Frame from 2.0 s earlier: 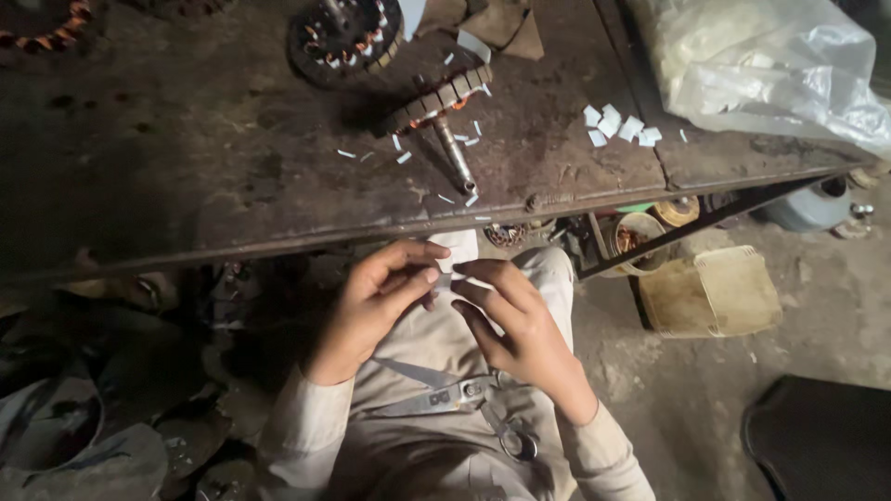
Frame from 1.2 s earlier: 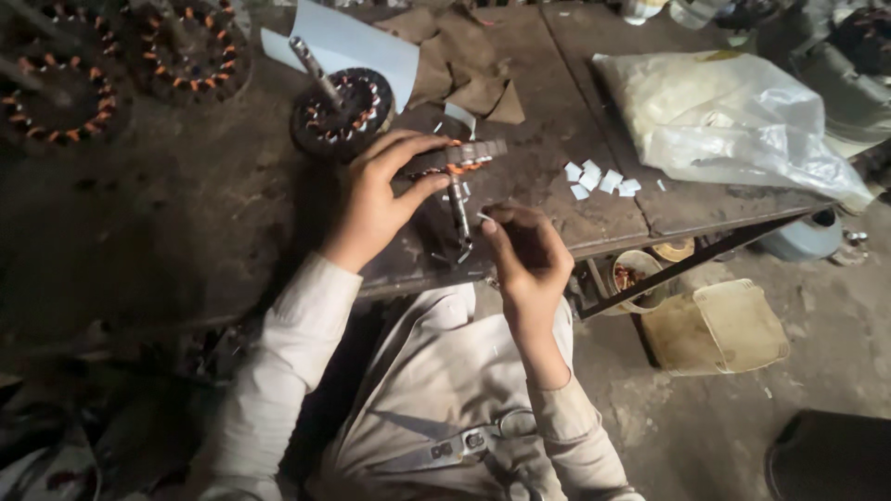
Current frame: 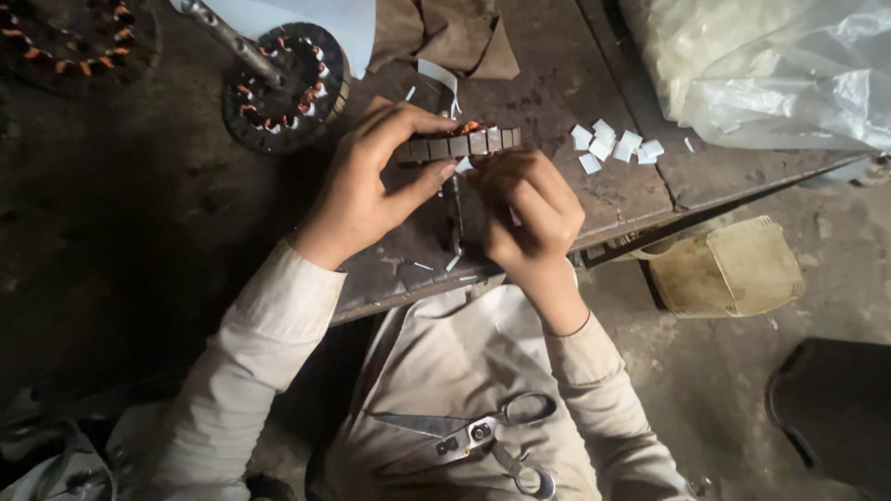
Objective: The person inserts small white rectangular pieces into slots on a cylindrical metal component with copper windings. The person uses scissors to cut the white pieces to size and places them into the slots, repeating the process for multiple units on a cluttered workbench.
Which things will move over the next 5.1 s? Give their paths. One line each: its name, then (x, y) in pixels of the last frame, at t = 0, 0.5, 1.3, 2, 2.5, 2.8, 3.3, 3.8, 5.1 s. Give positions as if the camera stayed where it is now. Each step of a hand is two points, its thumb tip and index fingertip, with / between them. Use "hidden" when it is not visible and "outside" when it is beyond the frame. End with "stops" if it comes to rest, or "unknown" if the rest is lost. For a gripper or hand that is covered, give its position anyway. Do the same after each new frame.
copper-wound stator on metal shaft: (455, 146) (452, 153) (446, 146) (449, 157) (451, 200) (455, 202) (456, 208) (454, 205) (463, 136)
small white insulation piece: (464, 166) (456, 167) (449, 158) (447, 163) (445, 174) (444, 181) (443, 191) (462, 181) (602, 193)
left hand: (449, 168)/(451, 127) (442, 173)/(449, 132) (433, 183)/(437, 125) (448, 189)/(428, 125) (443, 206)/(429, 136) (444, 204)/(431, 132) (453, 206)/(438, 130) (446, 192)/(443, 125) (467, 175)/(430, 126)
right hand: (488, 188)/(487, 179) (471, 199)/(462, 172) (455, 176)/(452, 162) (445, 198)/(482, 101) (453, 190)/(472, 140) (446, 201)/(469, 134) (448, 191)/(469, 142) (458, 181)/(467, 130) (582, 226)/(596, 200)

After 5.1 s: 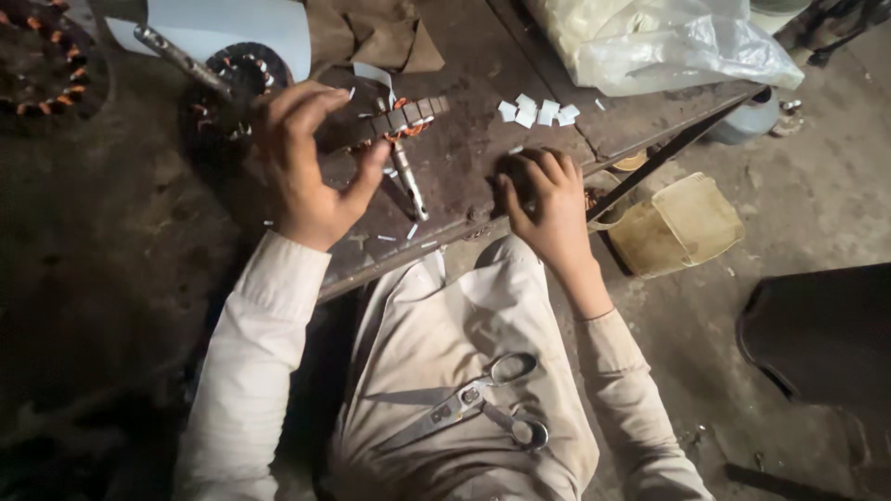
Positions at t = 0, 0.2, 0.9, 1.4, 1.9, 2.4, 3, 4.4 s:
copper-wound stator on metal shaft: (391, 125) (365, 131) stops
large metal scissors: (466, 399) (466, 399) (466, 399) (463, 403) (480, 421) (497, 416) (368, 330) (374, 340)
small white insulation piece: (515, 150) (490, 196) (400, 358) (292, 381) (262, 395) (248, 401) (315, 311) hidden
left hand: (383, 139)/(337, 95) (373, 187)/(340, 162) (400, 371)/(396, 352) (298, 394)/(285, 378) (267, 408)/(253, 393) (252, 412)/(238, 395) (314, 323)/(302, 307) (260, 362)/(254, 362)
right hand: (506, 183)/(512, 157) (516, 212)/(510, 180) (436, 371)/(433, 351) (528, 420)/(503, 376) (545, 448)/(505, 405) (539, 453)/(507, 418) (366, 391)/(373, 354) (368, 368)/(384, 364)

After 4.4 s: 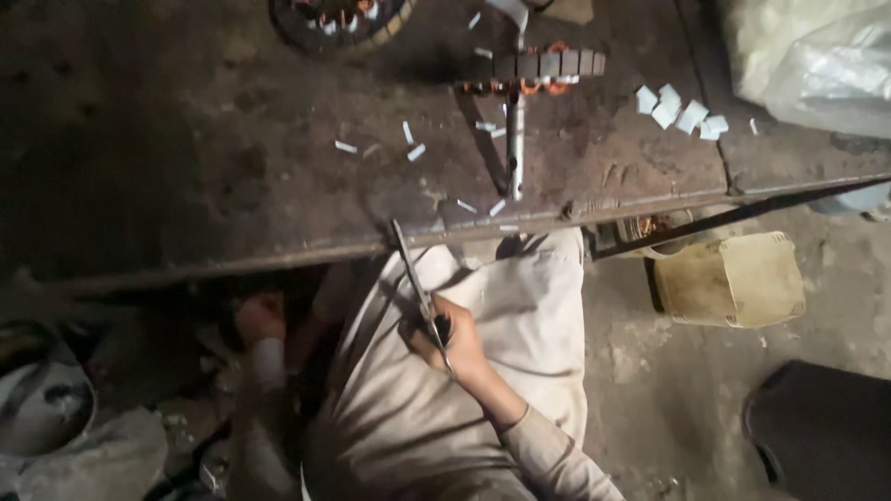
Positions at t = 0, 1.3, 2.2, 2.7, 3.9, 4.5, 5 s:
copper-wound stator on metal shaft: (523, 71) (523, 71) (523, 71) (523, 71) (546, 89) stops
large metal scissors: (425, 303) (418, 322) (480, 433) (468, 440) stops
small white insulation piece: hidden hidden hidden (369, 317) (577, 107) (561, 116) (559, 105)
left hand: (286, 274)/(280, 271) (301, 249)/(296, 246) (303, 269)/(298, 263) (349, 323)/(360, 305) (543, 112)/(564, 51) (541, 112)/(545, 67) (535, 106)/(551, 52)
right hand: (407, 329)/(426, 331) (414, 335)/(439, 334) (527, 466)/(492, 407) (464, 362)/(435, 338) (585, 125)/(608, 117) (576, 154)/(587, 125) (565, 143)/(568, 110)

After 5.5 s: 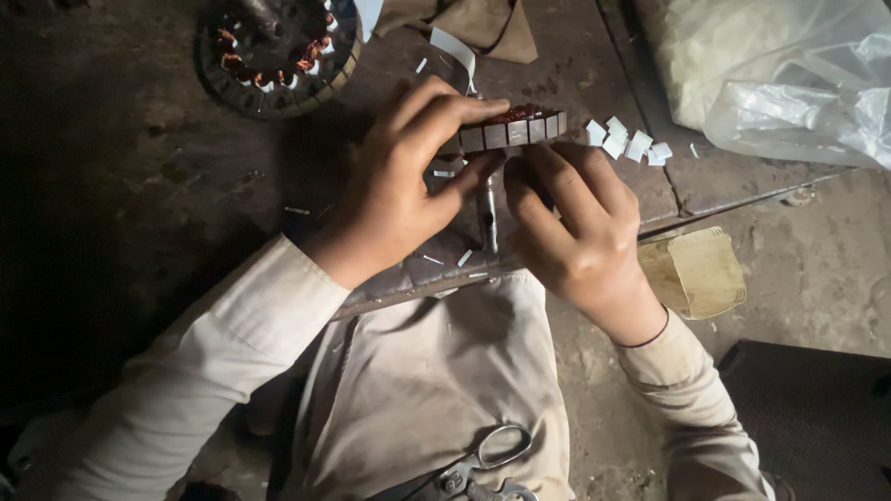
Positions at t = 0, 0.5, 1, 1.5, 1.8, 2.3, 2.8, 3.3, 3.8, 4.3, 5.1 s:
left hand: (479, 164)/(500, 104) (474, 169)/(496, 112) (476, 171)/(495, 111) (479, 179)/(501, 113) (481, 168)/(505, 115) (497, 161)/(509, 115) (492, 163)/(508, 117) (487, 176)/(504, 119) (497, 164)/(494, 125) (491, 176)/(492, 122) (485, 183)/(501, 119)
right hand: (519, 211)/(514, 170) (520, 219)/(513, 173) (508, 202)/(504, 158) (502, 198)/(505, 160) (543, 189)/(518, 153) (547, 167)/(536, 162) (531, 197)/(527, 163) (520, 207)/(511, 175) (541, 179)/(527, 165) (526, 208)/(518, 169) (536, 175)/(540, 157)

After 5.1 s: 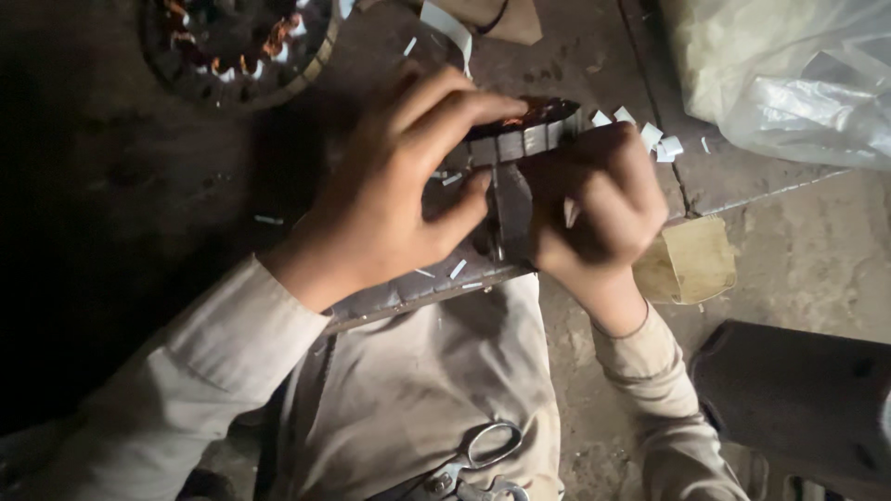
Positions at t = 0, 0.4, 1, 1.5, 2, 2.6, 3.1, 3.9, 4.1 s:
copper-wound stator on metal shaft: (501, 141) (478, 156) (482, 172) (495, 171) (496, 141) (476, 128) stops
large metal scissors: (445, 479) (445, 479) (445, 479) (445, 479) (445, 479) (455, 458) (482, 447) (485, 393) (464, 352)
small white insulation piece: hidden hidden hidden hidden hidden hidden hidden (640, 200) (525, 307)
left hand: (486, 187)/(509, 116) (496, 182)/(488, 111) (497, 202)/(495, 109) (530, 179)/(519, 106) (526, 197)/(515, 141) (578, 215)/(607, 205) (612, 115)/(627, 103) (629, 212)/(636, 203) (509, 320)/(509, 301)
right hand: (543, 174)/(550, 158) (496, 186)/(526, 100) (500, 189)/(536, 111) (520, 205)/(560, 79) (504, 414)/(507, 380) (517, 500)/(499, 454) (510, 493)/(518, 436) (489, 449)/(497, 405) (452, 424)/(469, 364)

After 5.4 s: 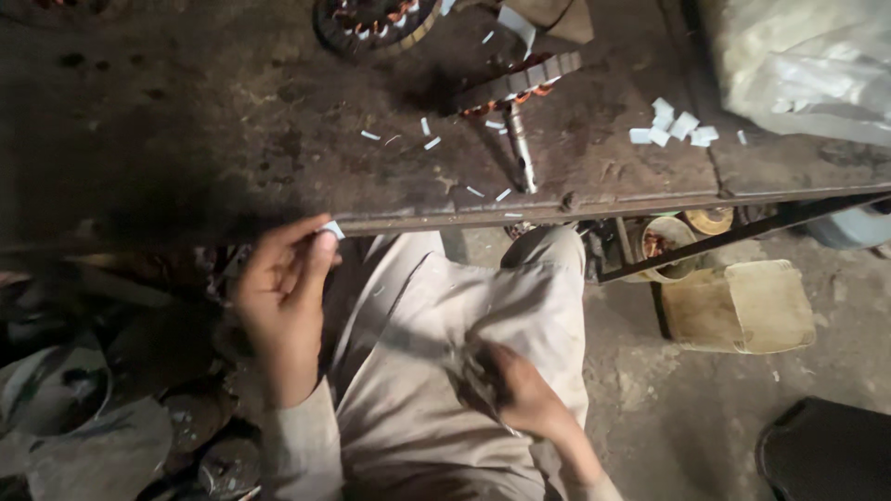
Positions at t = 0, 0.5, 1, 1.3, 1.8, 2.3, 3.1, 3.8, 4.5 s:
copper-wound stator on metal shaft: (511, 88) (511, 88) (550, 68) (567, 83) (564, 88) (560, 92) (566, 90) stops
large metal scissors: (466, 362) (445, 379) stops
small white insulation piece: (331, 230) (503, 243) (597, 131) (606, 98) (589, 82) (578, 83) stops
left hand: (331, 242)/(328, 223) (484, 260)/(492, 225) (541, 83)/(553, 30) (576, 87)/(590, 43) (568, 84)/(578, 43) (564, 88)/(574, 46) (557, 91)/(575, 44) (548, 98)/(575, 40) (555, 109)/(576, 43)
right hand: (468, 395)/(474, 354) (517, 279)/(514, 259) (601, 137)/(616, 129) (615, 115)/(633, 103) (593, 97)/(609, 92) (583, 99)/(595, 95) (586, 133)/(579, 94) (577, 142)/(571, 100) (594, 104)/(586, 80)

